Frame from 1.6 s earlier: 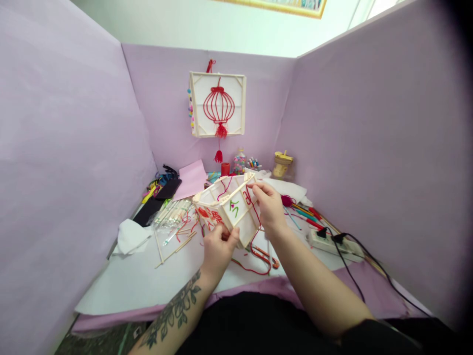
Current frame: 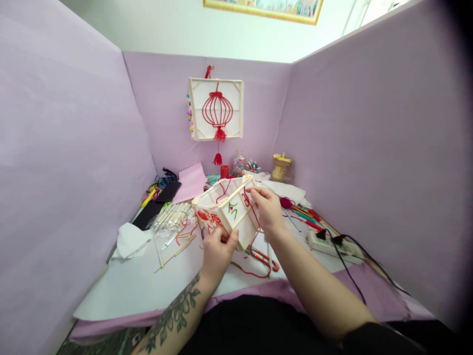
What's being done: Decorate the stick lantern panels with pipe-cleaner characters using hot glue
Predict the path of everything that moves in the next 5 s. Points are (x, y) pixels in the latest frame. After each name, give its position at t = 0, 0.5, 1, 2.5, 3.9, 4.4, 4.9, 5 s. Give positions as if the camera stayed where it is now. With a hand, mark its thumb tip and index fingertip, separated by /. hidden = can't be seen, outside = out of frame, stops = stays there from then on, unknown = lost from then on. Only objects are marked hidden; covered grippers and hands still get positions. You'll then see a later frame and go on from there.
orange-handled thread snips: (263, 258) (263, 258) (263, 258) (289, 213) (256, 199) stops
long red yarn strand: (259, 229) (259, 229) (257, 231) (242, 236) (249, 239) stops
left hand: (236, 231)/(228, 244) (235, 230)/(227, 244) (230, 227)/(221, 241) (208, 219)/(200, 230) (219, 226)/(208, 237) stops
right hand: (251, 191)/(247, 191) (251, 192)/(247, 192) (270, 195)/(269, 196) (282, 204)/(280, 202) (254, 199)/(263, 205) stops

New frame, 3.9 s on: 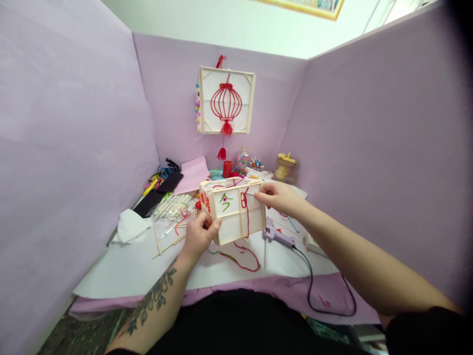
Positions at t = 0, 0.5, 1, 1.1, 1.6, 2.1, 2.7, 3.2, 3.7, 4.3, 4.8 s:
orange-handled thread snips: (259, 195) (258, 194) (259, 195) (259, 195) (262, 195) (266, 196) (267, 195) (266, 194) (273, 195) (261, 202) (270, 197)
long red yarn strand: (248, 234) (248, 234) (249, 234) (249, 234) (256, 232) (260, 231) (259, 231) (260, 230) (259, 231) (256, 229) (260, 226)
left hand: (219, 219)/(208, 229) (220, 221)/(208, 230) (220, 221)/(209, 231) (221, 221)/(210, 231) (233, 226)/(222, 236) (241, 226)/(230, 237) (240, 226)/(229, 236) (241, 227)/(230, 237) (238, 224)/(227, 236) (231, 221)/(221, 234) (230, 221)/(221, 233)
right hand: (256, 196)/(264, 202) (256, 195)/(266, 201) (256, 195)/(267, 203) (256, 195)/(267, 203) (260, 194)/(271, 203) (266, 195)/(274, 201) (264, 193)/(273, 203) (264, 194)/(272, 201) (267, 196)/(277, 201) (255, 205)/(259, 209) (262, 200)/(264, 204)

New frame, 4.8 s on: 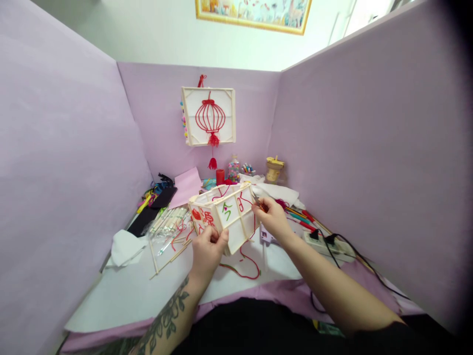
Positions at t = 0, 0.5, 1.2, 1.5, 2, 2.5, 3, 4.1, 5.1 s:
orange-handled thread snips: (259, 202) (262, 201) (257, 206) (257, 206) (260, 208) (268, 208) (247, 202) (251, 205) (258, 213)
left hand: (225, 231)/(216, 245) (224, 231)/(216, 245) (229, 234)/(220, 247) (230, 234)/(222, 247) (232, 235)/(223, 248) (220, 230)/(212, 244) (215, 230)/(205, 244) stops
right hand: (254, 206)/(256, 210) (256, 202)/(256, 203) (257, 208)/(260, 210) (257, 208)/(261, 210) (258, 208)/(262, 211) (261, 209)/(263, 212) (241, 204)/(242, 206) (249, 205)/(257, 211) (250, 210)/(253, 211)

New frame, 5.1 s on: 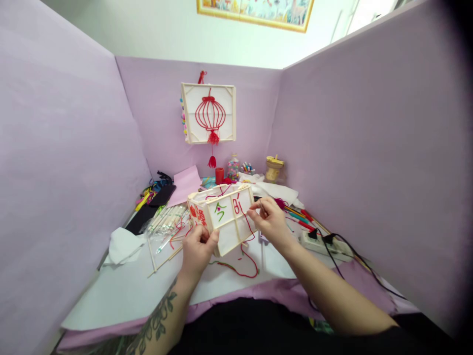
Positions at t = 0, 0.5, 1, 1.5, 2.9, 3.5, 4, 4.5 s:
orange-handled thread snips: (258, 212) (250, 207) (260, 207) (258, 208) (258, 203) (257, 201) (258, 200) (262, 207)
right hand: (249, 209)/(252, 210) (243, 207)/(243, 209) (255, 205)/(252, 206) (256, 204)/(248, 205) (254, 200)/(246, 199) (246, 200)/(247, 199) (246, 198)/(249, 198) unknown

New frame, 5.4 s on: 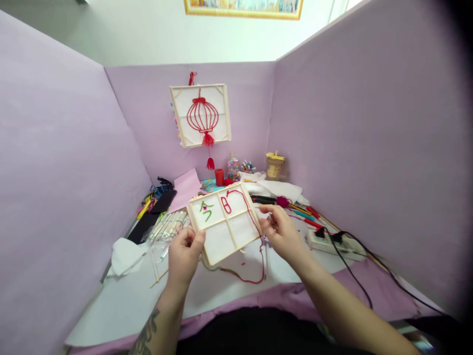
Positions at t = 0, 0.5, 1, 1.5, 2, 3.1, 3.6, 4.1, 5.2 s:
orange-handled thread snips: (269, 223) (256, 233) (222, 242) (248, 208) (244, 211) (249, 215) (247, 223) (243, 219) (250, 211)
long red yarn strand: (261, 242) (254, 243) (226, 240) (226, 245) (227, 244) (228, 246) stops
left hand: (201, 231)/(194, 248) (200, 233)/(192, 249) (200, 234)/(194, 250) (200, 237)/(192, 254) (202, 238)/(194, 254) stops
right hand: (260, 221)/(257, 213) (253, 225)/(251, 226) (225, 230)/(217, 231) (244, 199)/(233, 200) (245, 201)/(230, 202) (245, 202)/(233, 203) (243, 209)/(233, 212) (239, 205)/(230, 209) (243, 202)/(233, 199)

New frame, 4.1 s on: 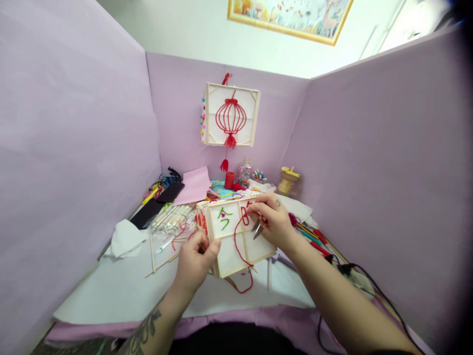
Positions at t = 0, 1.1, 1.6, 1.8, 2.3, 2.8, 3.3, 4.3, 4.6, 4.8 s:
stick-frame lantern with green and red characters: (236, 234) (236, 233) (236, 234) (236, 234) (235, 231) (237, 227) (245, 224) stops
orange-handled thread snips: (259, 227) (268, 220) (267, 222) (273, 222) (248, 261) (231, 267) (233, 269) (237, 269) (245, 270) (273, 232)
long red yarn strand: (239, 253) (237, 254) (237, 253) (238, 253) (234, 245) (231, 242) (231, 240) (233, 236) (234, 239) (236, 244)
left hand: (217, 240)/(204, 254) (215, 240)/(203, 254) (215, 240)/(203, 254) (215, 240)/(203, 254) (216, 240)/(204, 255) (214, 239)/(204, 253) (224, 243)/(230, 228) (237, 256)/(238, 223) (234, 252)/(236, 222) (233, 252)/(235, 222)
right hand: (256, 212)/(247, 213) (260, 209)/(252, 204) (260, 209)/(252, 205) (263, 210)/(257, 207) (238, 246)/(243, 243) (232, 249)/(231, 252) (231, 249)/(230, 251) (234, 251)/(231, 252) (240, 250)/(238, 249) (264, 220)/(258, 212)

